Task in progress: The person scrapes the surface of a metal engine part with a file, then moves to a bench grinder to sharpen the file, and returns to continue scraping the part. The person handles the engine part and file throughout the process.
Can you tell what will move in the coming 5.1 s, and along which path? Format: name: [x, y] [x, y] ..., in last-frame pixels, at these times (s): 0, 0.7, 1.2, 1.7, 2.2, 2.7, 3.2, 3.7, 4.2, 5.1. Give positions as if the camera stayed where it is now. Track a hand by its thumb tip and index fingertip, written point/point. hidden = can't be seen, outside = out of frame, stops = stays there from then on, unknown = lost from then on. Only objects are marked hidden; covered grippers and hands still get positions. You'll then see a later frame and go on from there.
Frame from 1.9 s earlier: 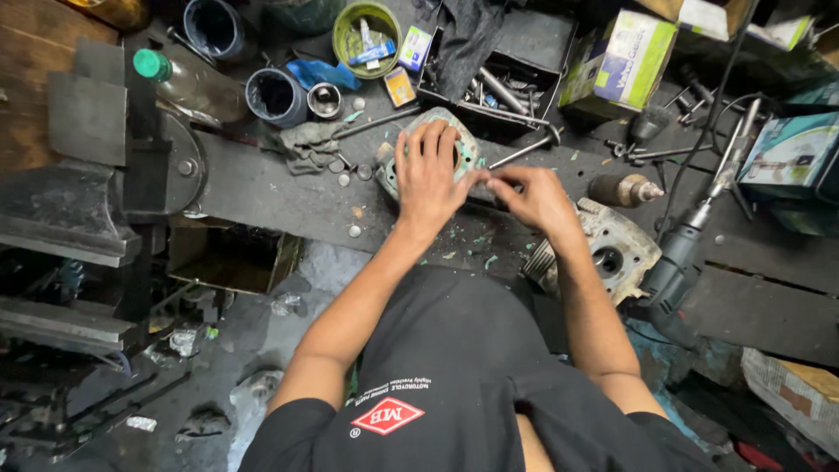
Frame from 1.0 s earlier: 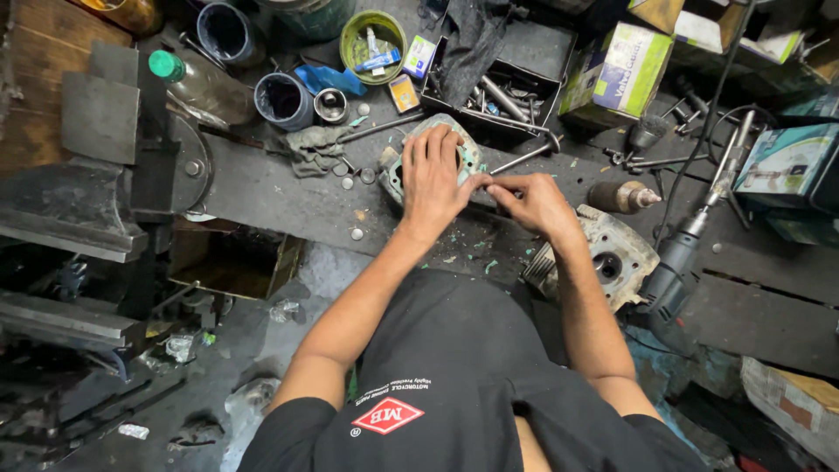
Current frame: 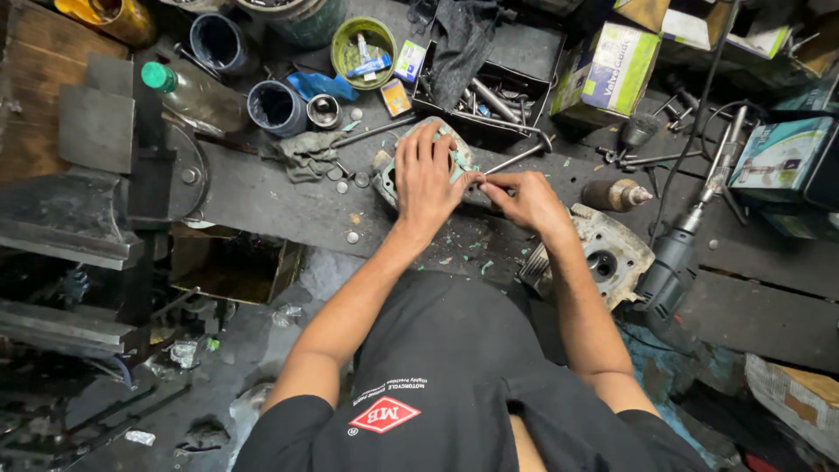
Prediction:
thin flat metal file: [494, 185] [493, 185] [492, 187] [484, 175] [513, 136] [479, 202] [479, 187] [480, 205] [482, 199] [472, 179]
left hand: [474, 175]/[447, 141] [475, 170]/[443, 134] [476, 180]/[448, 139] [478, 167]/[448, 137] [440, 208]/[426, 135] [463, 199]/[430, 125] [472, 179]/[436, 138] [468, 196]/[442, 129] [468, 194]/[434, 125] [464, 164]/[440, 137]
right hand: [483, 189]/[484, 178] [485, 186]/[484, 175] [483, 190]/[482, 179] [486, 170]/[489, 162] [511, 147]/[518, 137] [466, 201]/[472, 194] [473, 188]/[474, 178] [468, 208]/[473, 201] [470, 200]/[473, 192] [468, 180]/[469, 170]

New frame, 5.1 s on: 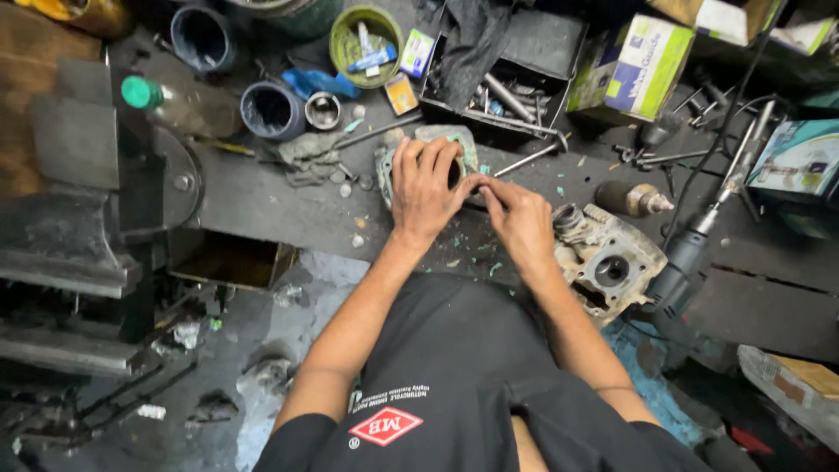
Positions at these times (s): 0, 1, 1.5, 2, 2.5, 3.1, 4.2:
metal engine cylinder with green gasket: [427, 167] [436, 177] [434, 174] [433, 179] stops
thin flat metal file: [488, 187] [497, 221] [500, 215] [496, 224] [492, 220] [501, 208] [503, 208]
left hand: [480, 174]/[456, 145] [487, 219]/[456, 146] [489, 207]/[455, 150] [484, 221]/[459, 152] [483, 209]/[455, 153] [493, 198]/[456, 152] [486, 203]/[458, 155]
right hand: [484, 190]/[485, 178] [488, 224]/[491, 214] [492, 216]/[497, 205] [488, 227]/[490, 218] [489, 220]/[493, 210] [494, 210]/[498, 199] [494, 213]/[495, 201]

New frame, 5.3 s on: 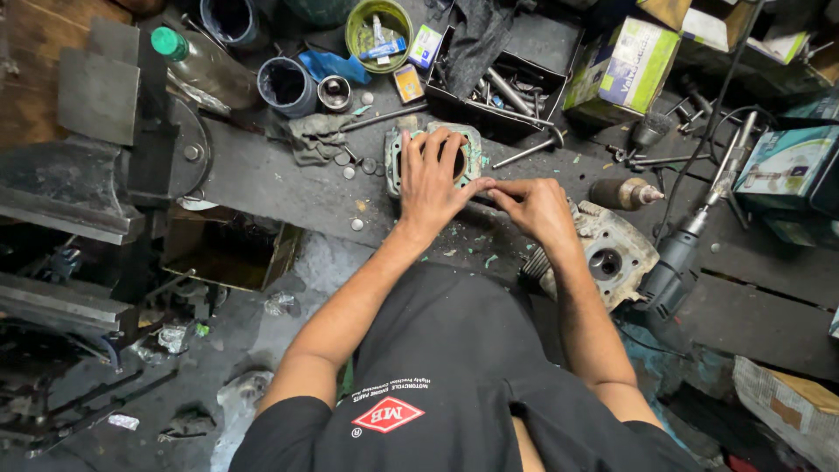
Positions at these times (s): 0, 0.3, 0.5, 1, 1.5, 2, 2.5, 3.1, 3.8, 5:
thin flat metal file: [501, 190] [497, 192] [499, 190] [502, 195] [499, 193] [493, 202] [490, 204] [491, 204] [495, 199] [499, 201]

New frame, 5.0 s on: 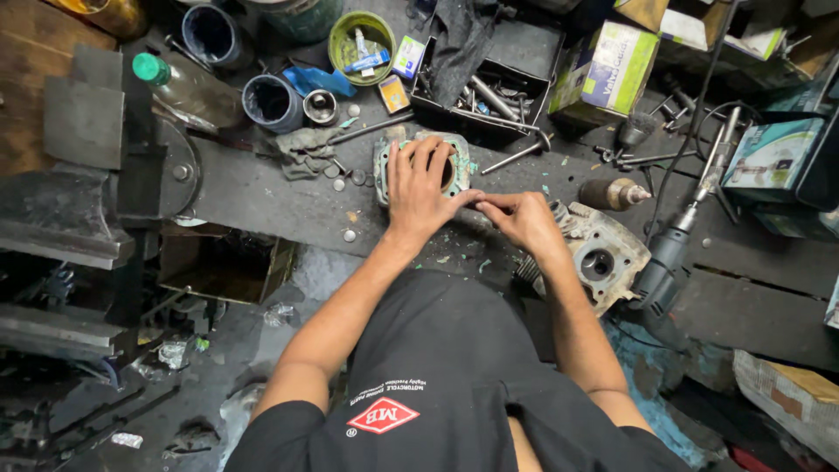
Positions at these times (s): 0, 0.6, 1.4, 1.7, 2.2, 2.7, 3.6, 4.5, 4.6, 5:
thin flat metal file: [489, 203] [484, 202] [478, 205] [479, 208] [474, 205] [494, 170] [523, 152] [478, 169] [478, 166] [489, 189]
left hand: [474, 194]/[444, 140] [471, 197]/[442, 142] [469, 201]/[445, 144] [467, 203]/[447, 147] [450, 212]/[447, 137] [448, 212]/[448, 140] [450, 210]/[434, 128] [448, 207]/[447, 134] [448, 208]/[444, 133] [453, 201]/[435, 131]
right hand: [483, 204]/[485, 193] [475, 206]/[476, 195] [471, 211]/[471, 198] [470, 212]/[470, 199] [477, 204]/[477, 195] [493, 177]/[492, 169] [523, 163]/[529, 163] [461, 177]/[473, 164] [462, 175]/[471, 163] [482, 189]/[481, 172]

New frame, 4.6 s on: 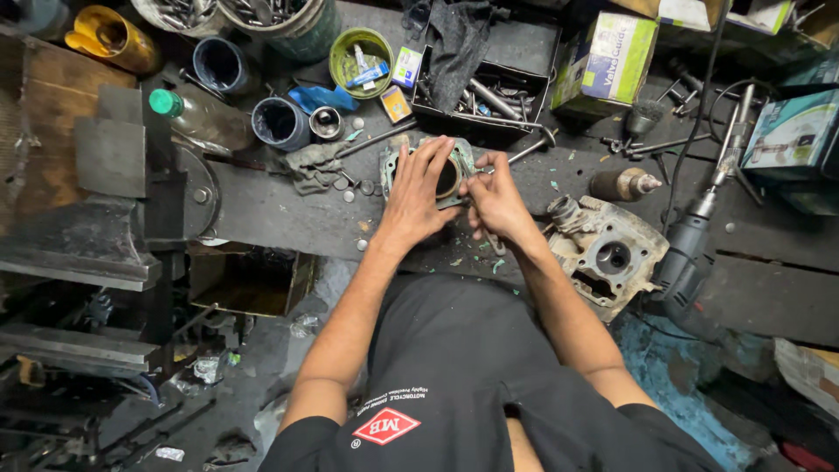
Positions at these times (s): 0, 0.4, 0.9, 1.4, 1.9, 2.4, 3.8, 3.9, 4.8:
thin flat metal file: [485, 170] [497, 192] [507, 178] [498, 200] [490, 231] [492, 226] [487, 235] [487, 235] [497, 222]
left hand: [458, 214]/[448, 142] [463, 206]/[439, 140] [477, 211]/[437, 149] [446, 243]/[448, 162] [474, 228]/[445, 161] [482, 223]/[450, 166] [474, 232]/[453, 168] [474, 234]/[455, 170] [482, 216]/[455, 171]
right hand: [470, 181]/[478, 168] [490, 193]/[488, 177] [493, 179]/[491, 169] [505, 210]/[500, 193] [478, 237]/[480, 227] [484, 229]/[487, 220] [478, 239]/[483, 230] [477, 241]/[482, 232] [489, 227]/[492, 221]

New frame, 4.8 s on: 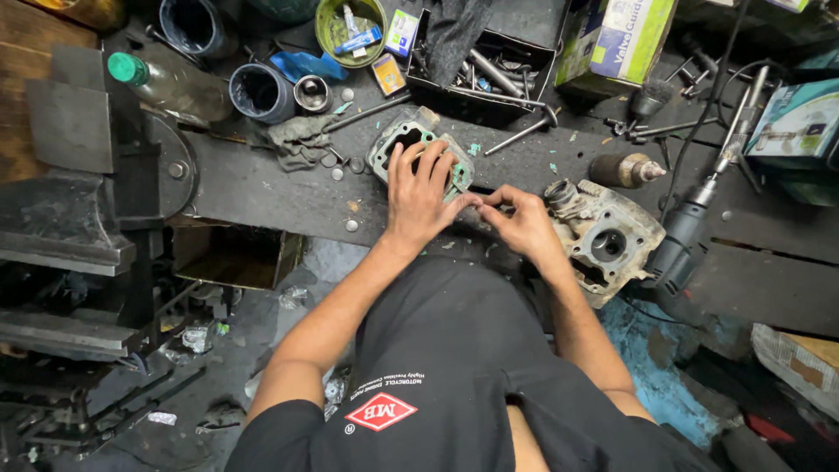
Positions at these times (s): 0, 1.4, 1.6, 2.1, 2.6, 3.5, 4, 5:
thin flat metal file: [493, 206] [494, 207] [496, 212] [495, 210] [501, 199] [507, 187] [510, 186] [493, 192]
left hand: [478, 201]/[451, 152] [477, 199]/[451, 156] [473, 202]/[452, 160] [478, 208]/[453, 162] [487, 200]/[452, 165] [488, 186]/[452, 166] [489, 192]/[455, 168] [303, 153]/[286, 141]
right hand: [485, 211]/[488, 204] [483, 211]/[487, 208] [481, 215]/[486, 211] [482, 215]/[486, 212] [490, 206]/[492, 200] [493, 193]/[500, 193] [497, 196]/[503, 194] [494, 187]/[498, 180]

